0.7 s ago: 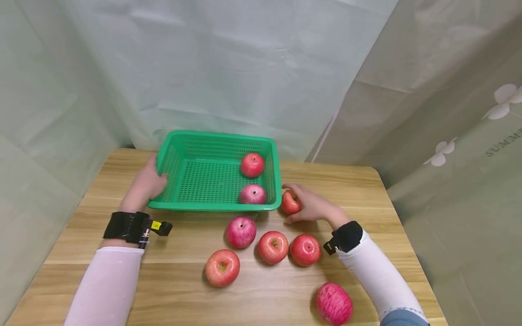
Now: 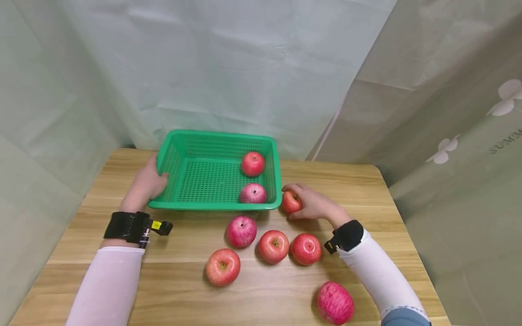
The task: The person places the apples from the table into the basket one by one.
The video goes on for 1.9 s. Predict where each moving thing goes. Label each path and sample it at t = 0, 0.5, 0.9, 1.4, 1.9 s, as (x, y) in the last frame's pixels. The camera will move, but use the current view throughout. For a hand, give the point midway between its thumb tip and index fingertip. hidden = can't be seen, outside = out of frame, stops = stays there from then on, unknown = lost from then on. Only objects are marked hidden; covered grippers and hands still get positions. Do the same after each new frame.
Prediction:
orange-red apple: (292, 201) (295, 198) (299, 191) (298, 175) hidden
right hand: (278, 204) (281, 201) (286, 194) (285, 178) unknown

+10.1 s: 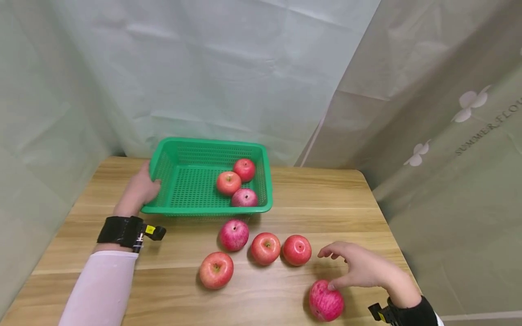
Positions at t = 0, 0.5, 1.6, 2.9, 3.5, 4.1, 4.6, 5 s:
streaked crimson apple: (326, 300) (326, 300) (326, 300) (319, 283) (316, 272) (313, 253) (302, 224) (280, 196)
right hand: (315, 273) (309, 297) (306, 309) (301, 291) (297, 281) (297, 259) (286, 230) (264, 202)

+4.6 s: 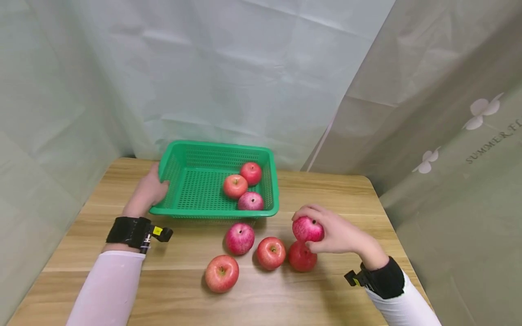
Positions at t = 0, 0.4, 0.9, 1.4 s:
streaked crimson apple: (308, 229) (287, 200) (268, 174) hidden
right hand: (291, 235) (271, 206) (251, 179) unknown

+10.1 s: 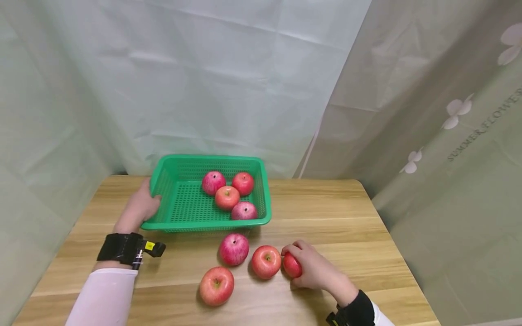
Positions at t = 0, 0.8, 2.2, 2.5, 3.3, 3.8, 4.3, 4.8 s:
bright red apple: (294, 264) (296, 264) (261, 202) (240, 200) (213, 205) (210, 208) (208, 211) (209, 213)
right hand: (278, 272) (278, 271) (242, 203) (223, 202) (195, 208) (193, 210) stops

